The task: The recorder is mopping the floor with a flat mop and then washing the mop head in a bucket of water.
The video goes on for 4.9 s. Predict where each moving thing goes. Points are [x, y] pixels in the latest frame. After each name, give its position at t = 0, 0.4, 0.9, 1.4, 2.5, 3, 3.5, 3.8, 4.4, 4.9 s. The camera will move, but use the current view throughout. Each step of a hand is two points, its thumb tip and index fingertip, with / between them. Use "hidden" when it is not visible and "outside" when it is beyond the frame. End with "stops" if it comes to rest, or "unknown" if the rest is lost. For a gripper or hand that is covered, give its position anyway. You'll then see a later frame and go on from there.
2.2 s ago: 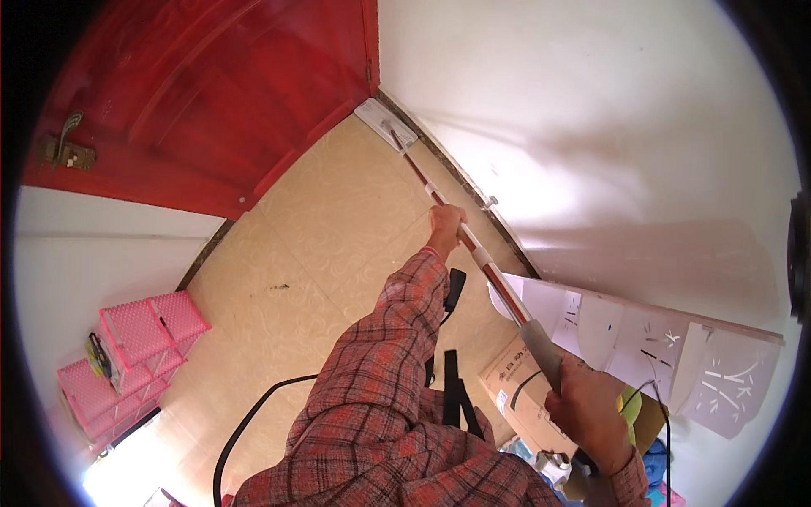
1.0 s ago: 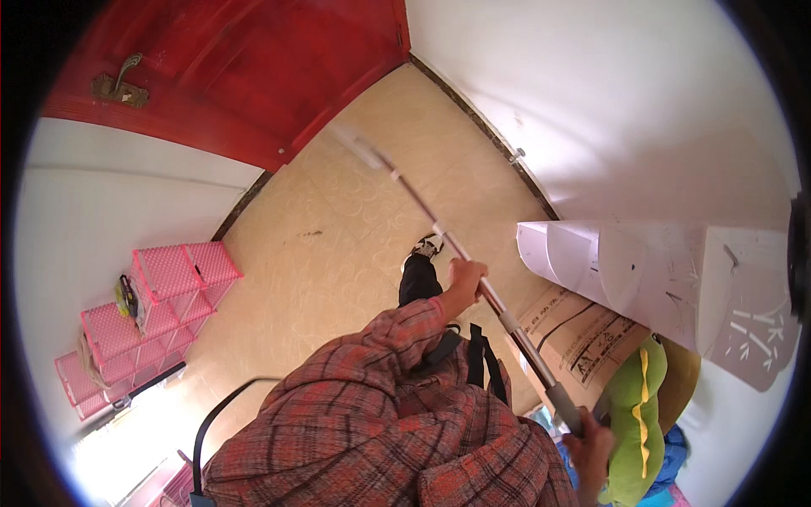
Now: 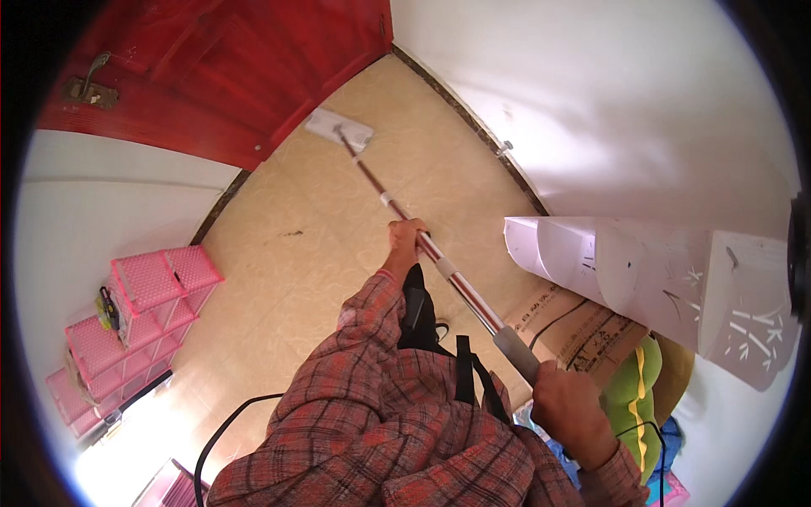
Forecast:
flat mop with metal handle: [427, 245] [405, 301] [499, 254] [530, 188] [492, 108] [478, 182] [463, 226] [455, 222] [478, 279] [484, 269]
left hand: [422, 222]/[417, 232] [393, 269]/[389, 280] [494, 229]/[487, 237] [560, 236]/[551, 244] [489, 112]/[484, 116] [474, 169]/[470, 171] [478, 240]/[471, 244] [472, 236]/[465, 246] [492, 305]/[489, 310] [493, 287]/[487, 287]
right hand: [544, 396]/[549, 385] [539, 410]/[544, 404] [573, 439]/[594, 424] [643, 480]/[653, 455] [605, 270]/[613, 262] [532, 340]/[534, 340] [489, 418]/[501, 415] [480, 405]/[493, 405] [470, 459]/[479, 458] [485, 465]/[484, 465]

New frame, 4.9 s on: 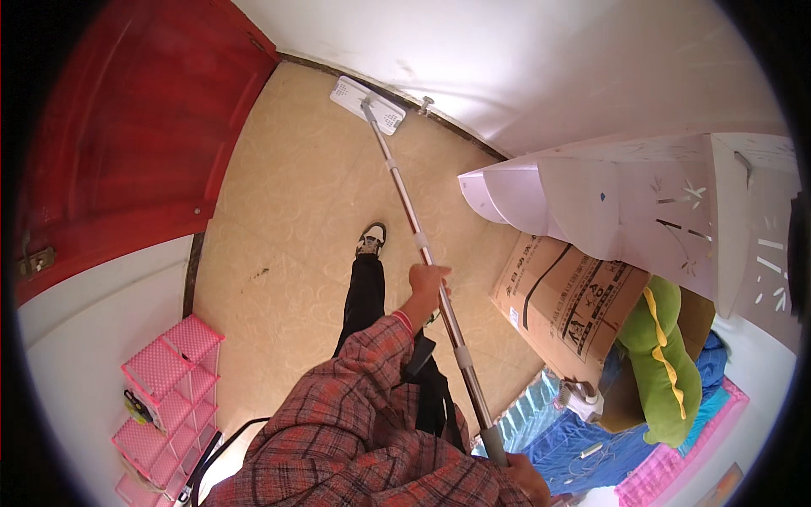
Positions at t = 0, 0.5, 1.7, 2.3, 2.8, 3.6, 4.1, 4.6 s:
flat mop with metal handle: [427, 257] [434, 274] [417, 252] [416, 267] [431, 242] [428, 229] [400, 245] [403, 269]
left hand: [450, 270]/[442, 273] [452, 279]/[447, 295] [432, 260]/[429, 265] [433, 274]/[433, 285] [458, 252]/[447, 260] [457, 234]/[450, 241] [419, 244]/[417, 253] [394, 228]/[393, 233]
right hand: [485, 469]/[488, 467] [492, 465]/[504, 460] [487, 432]/[495, 431] [479, 446]/[493, 443] [532, 449]/[547, 444] [544, 458]/[553, 456] [499, 471]/[503, 466] [478, 459]/[486, 451]

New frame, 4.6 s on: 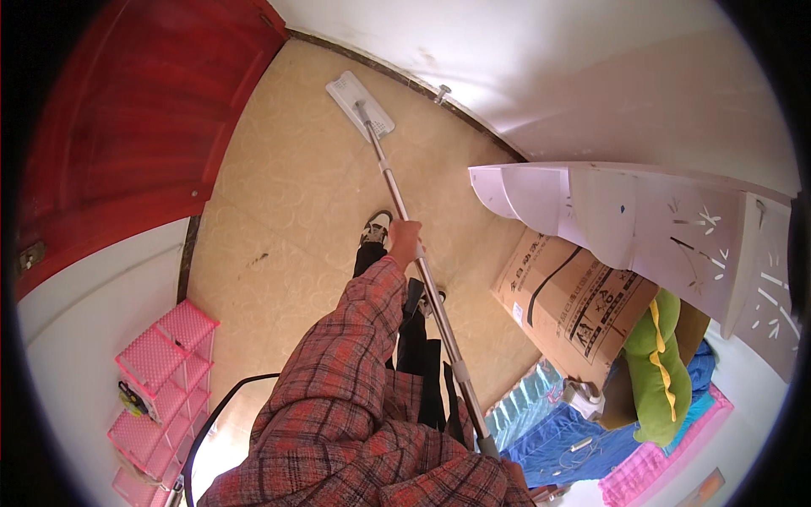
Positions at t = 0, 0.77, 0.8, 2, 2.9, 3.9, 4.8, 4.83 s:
flat mop with metal handle: [422, 264] [420, 267] [426, 262] [442, 233] [377, 185] [380, 178] [372, 240] [365, 234]
left hand: [412, 220]/[410, 225] [418, 236]/[414, 236] [422, 232]/[418, 232] [457, 246]/[450, 245] [380, 158]/[375, 161] [385, 152]/[380, 154] [357, 207]/[353, 215] [356, 205]/[352, 212]
right hand: [487, 454]/[494, 446] [488, 457]/[498, 454] [492, 456]/[503, 453] [463, 448]/[474, 447] [437, 381]/[449, 374] [442, 382]/[460, 382] [489, 425]/[497, 417] [489, 422]/[498, 412]

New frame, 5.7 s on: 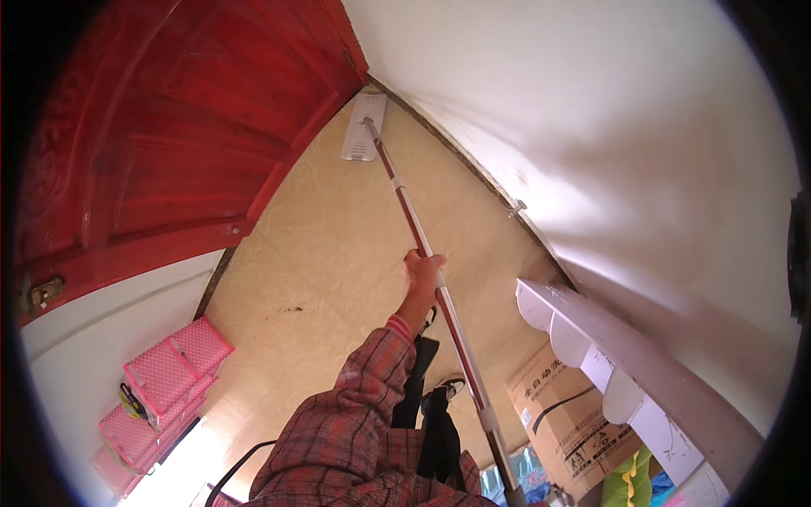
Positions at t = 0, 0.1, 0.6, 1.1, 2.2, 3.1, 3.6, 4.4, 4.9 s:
flat mop with metal handle: [444, 294] [451, 283] [487, 248] [485, 211] [384, 370] [572, 414] [577, 399] [590, 388] [503, 425]
left hand: [441, 258]/[432, 257] [449, 247]/[440, 246] [475, 210]/[471, 218] [463, 185]/[459, 186] [344, 315]/[339, 316] [566, 361]/[561, 355] [566, 351]/[564, 347] [563, 358]/[570, 344] [472, 359]/[469, 357]
right hand: outside outside/[526, 505] [600, 481]/[610, 479] [721, 429]/[725, 415] [564, 470]/[565, 464] outside outside outside outside

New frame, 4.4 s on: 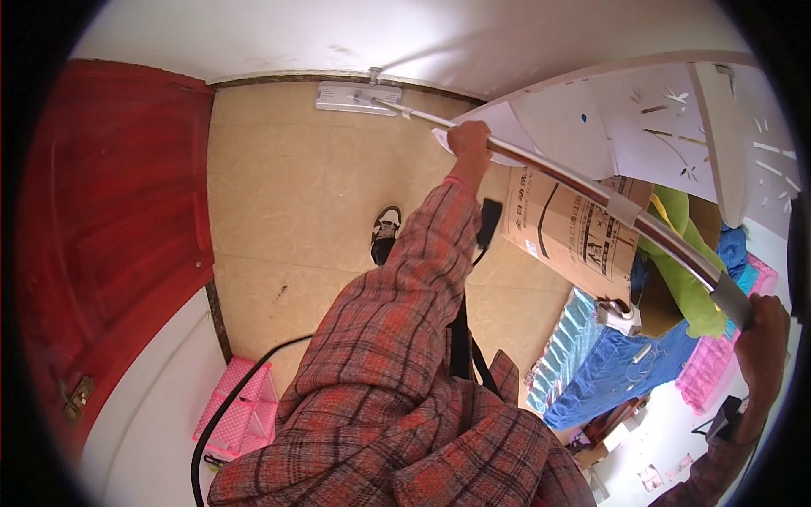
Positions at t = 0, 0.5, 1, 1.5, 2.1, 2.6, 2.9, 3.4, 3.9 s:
flat mop with metal handle: [507, 150] [435, 245] [474, 293] [535, 220] [522, 172] [421, 157] [419, 180] [534, 200] [386, 147]
left hand: [485, 154]/[481, 137] [402, 216]/[401, 217] [440, 247]/[434, 252] [504, 168]/[498, 170] [497, 145]/[494, 141] [382, 131]/[378, 134] [380, 147]/[380, 153] [515, 169]/[507, 170] [358, 128]/[359, 135]
right hand: [758, 327]/[759, 303] [703, 344]/[698, 336] [664, 396]/[668, 391] [676, 410]/[682, 408] [720, 382]/[728, 363] [615, 286]/[619, 273] [596, 316]/[599, 312] [689, 389]/[693, 383] [583, 276]/[584, 269]

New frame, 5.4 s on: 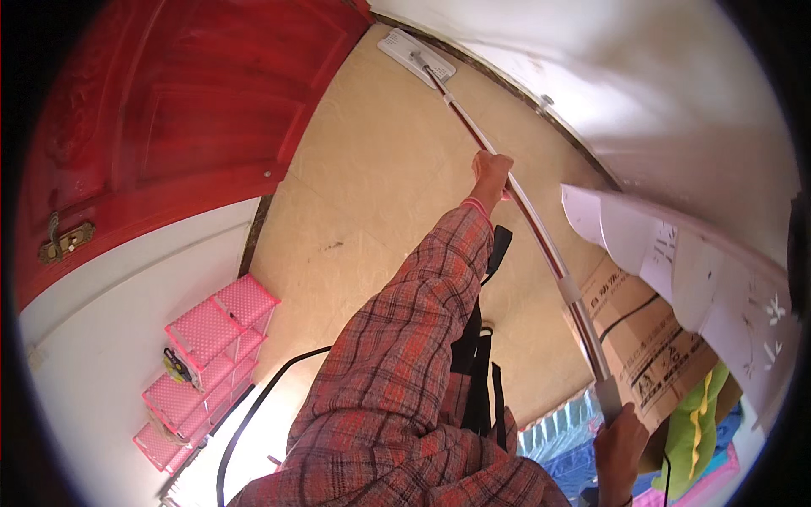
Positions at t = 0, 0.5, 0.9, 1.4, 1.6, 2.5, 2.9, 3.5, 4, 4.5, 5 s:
flat mop with metal handle: [517, 194] [452, 236] [442, 359] [527, 396] [494, 403] [466, 447] [484, 460] [419, 440] [482, 457] [496, 442] [483, 416]
left hand: [509, 161]/[505, 168] [435, 192]/[432, 203] [423, 297]/[421, 303] [534, 352]/[529, 353] [501, 367]/[496, 367] [474, 420]/[467, 419] [496, 440]/[491, 433] [418, 401]/[414, 402] [495, 436]/[486, 433] [505, 414]/[498, 413] [493, 365]/[485, 370]
right hand: [612, 424]/[622, 416] [626, 432]/[623, 429] [568, 486]/[566, 488] outside outside outside outside outside outside outside outside

